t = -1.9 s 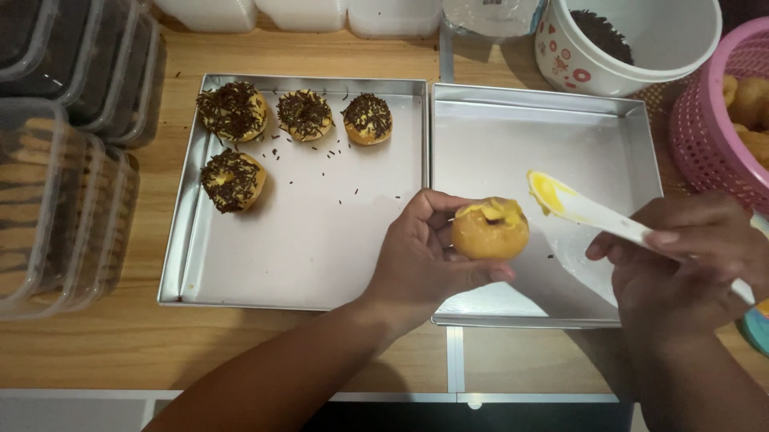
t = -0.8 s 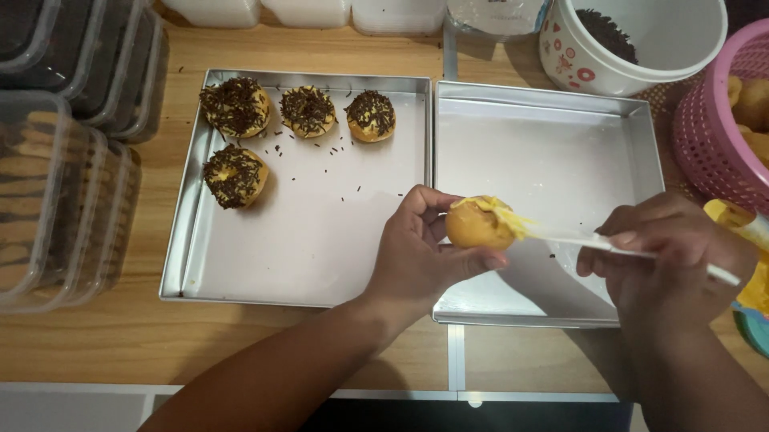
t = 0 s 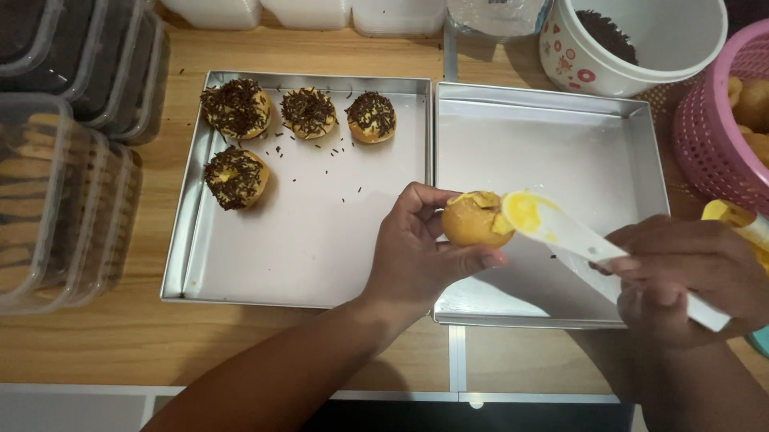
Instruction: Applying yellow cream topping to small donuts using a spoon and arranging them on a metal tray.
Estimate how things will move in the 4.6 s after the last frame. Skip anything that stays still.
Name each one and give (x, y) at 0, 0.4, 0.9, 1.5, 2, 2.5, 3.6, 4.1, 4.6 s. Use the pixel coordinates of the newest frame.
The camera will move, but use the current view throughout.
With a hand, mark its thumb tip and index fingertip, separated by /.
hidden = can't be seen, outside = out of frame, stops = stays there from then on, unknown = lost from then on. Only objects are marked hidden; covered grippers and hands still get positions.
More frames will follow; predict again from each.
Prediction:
small donut with yellow cream: (476, 220) (473, 217) (470, 212) (481, 221) (496, 234) (496, 247) (500, 225) (510, 225) (506, 225)
white plastic spoon: (595, 248) (584, 253) (628, 237) (633, 211) (625, 214) (583, 219) (623, 206) (641, 217) (623, 228)
left hand: (492, 259)/(450, 210) (494, 255)/(449, 207) (475, 236)/(452, 197) (448, 219)/(494, 204) (477, 225)/(506, 211) (466, 230)/(512, 229) (466, 229)/(506, 193) (506, 265)/(497, 198) (507, 268)/(493, 193)
right hand: (668, 287)/(620, 266) (634, 300)/(613, 267) (703, 278)/(665, 262) (717, 248)/(709, 221) (709, 213)/(687, 217) (645, 206)/(632, 218) (692, 243)/(665, 217) (763, 222)/(719, 212) (741, 261)/(680, 233)

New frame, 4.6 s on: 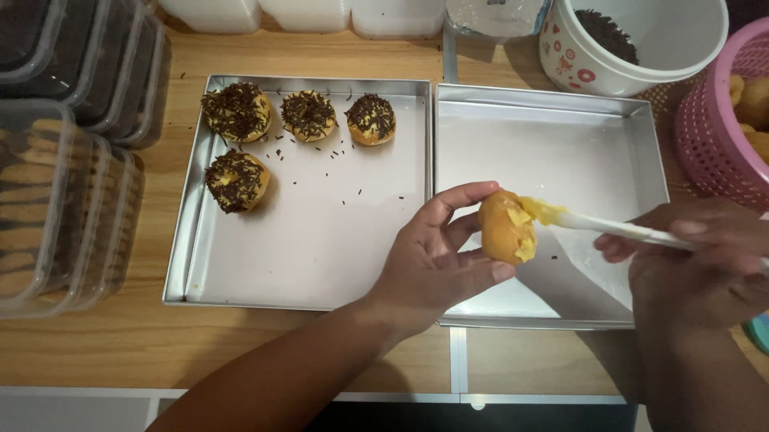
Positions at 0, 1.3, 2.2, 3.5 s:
small donut with yellow cream: (507, 227) (492, 213) (496, 227) (494, 218)
left hand: (508, 270)/(494, 195) (493, 245)/(471, 187) (512, 265)/(480, 206) (498, 250)/(473, 198)
right hand: (743, 263)/(682, 234) (736, 238)/(680, 238) (754, 232)/(688, 233) (752, 241)/(699, 252)

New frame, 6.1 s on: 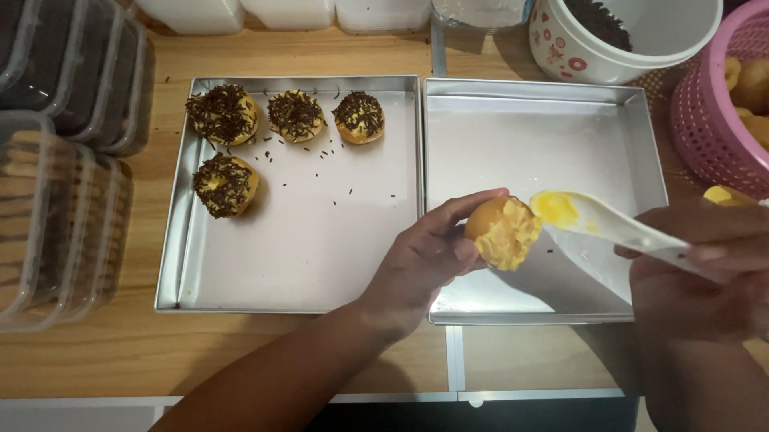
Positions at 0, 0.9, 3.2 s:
left hand: (474, 246)/(498, 197) (513, 284)/(501, 209) (495, 252)/(481, 196)
right hand: (755, 278)/(683, 252) (750, 233)/(710, 242) (736, 214)/(668, 268)

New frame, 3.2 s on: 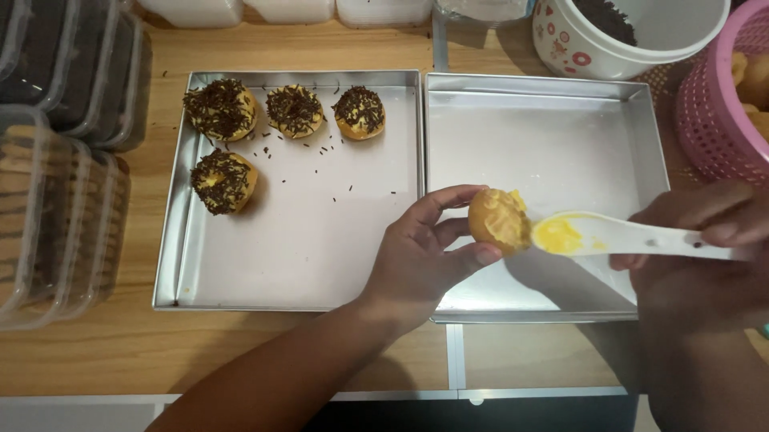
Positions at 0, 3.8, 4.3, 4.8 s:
small donut with yellow cream: (499, 221) (512, 236) stops
white plastic spoon: (631, 238) (619, 237) (654, 259) (652, 267)
left hand: (496, 251)/(482, 194) (493, 247)/(499, 208) (495, 254)/(497, 215) (496, 256)/(493, 215)
right hand: (743, 213)/(672, 267) (756, 292)/(642, 273) outside/(703, 273) outside/(690, 277)

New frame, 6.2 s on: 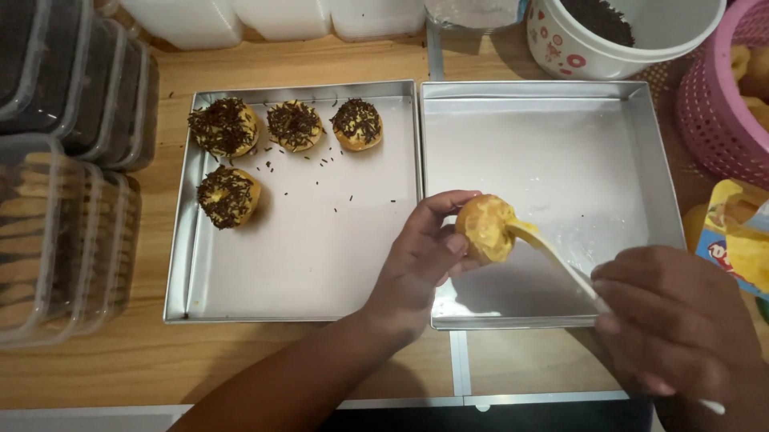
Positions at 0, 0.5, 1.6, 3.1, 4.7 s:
small donut with yellow cream: (485, 228) (484, 240) (473, 246) (483, 245) (500, 247)
white plastic spoon: (586, 288) (615, 236) (628, 223) (622, 244) (627, 223)
left hand: (464, 240)/(472, 202) (450, 233)/(495, 210) (435, 231)/(494, 218) (447, 234)/(492, 219) (464, 237)/(505, 209)
right hand: (618, 328)/(605, 309) (747, 206)/(681, 232) (740, 187)/(684, 207) (749, 233)/(701, 252) (759, 210)/(689, 217)

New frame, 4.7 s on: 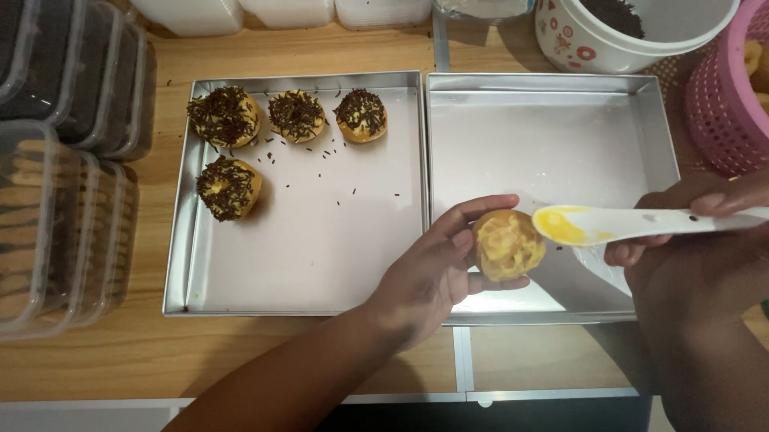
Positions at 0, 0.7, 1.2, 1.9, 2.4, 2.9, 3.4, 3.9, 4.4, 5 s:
small donut with yellow cream: (508, 245) (504, 229) (497, 216) (490, 213) (492, 216) (490, 220) (490, 221) (485, 232) (489, 246) (496, 255)
white plastic spoon: (639, 222) (625, 236) (624, 244) (622, 241) (617, 238) (608, 249) (597, 295) (605, 266) (604, 266) (624, 228)
left hand: (473, 234)/(513, 206) (513, 258)/(494, 205) (489, 237)/(481, 195) (462, 217)/(487, 196) (459, 211)/(490, 191) (462, 216)/(498, 185) (461, 223)/(489, 183) (461, 229)/(503, 191) (466, 247)/(494, 218) (462, 248)/(486, 231)
right hand: outside/(703, 217) (685, 196)/(688, 246) (627, 229)/(636, 263) (678, 203)/(650, 257) (754, 236)/(688, 244) (749, 259)/(669, 264) (723, 401)/(646, 324) (678, 297)/(641, 273) (737, 301)/(629, 267) (746, 219)/(699, 230)

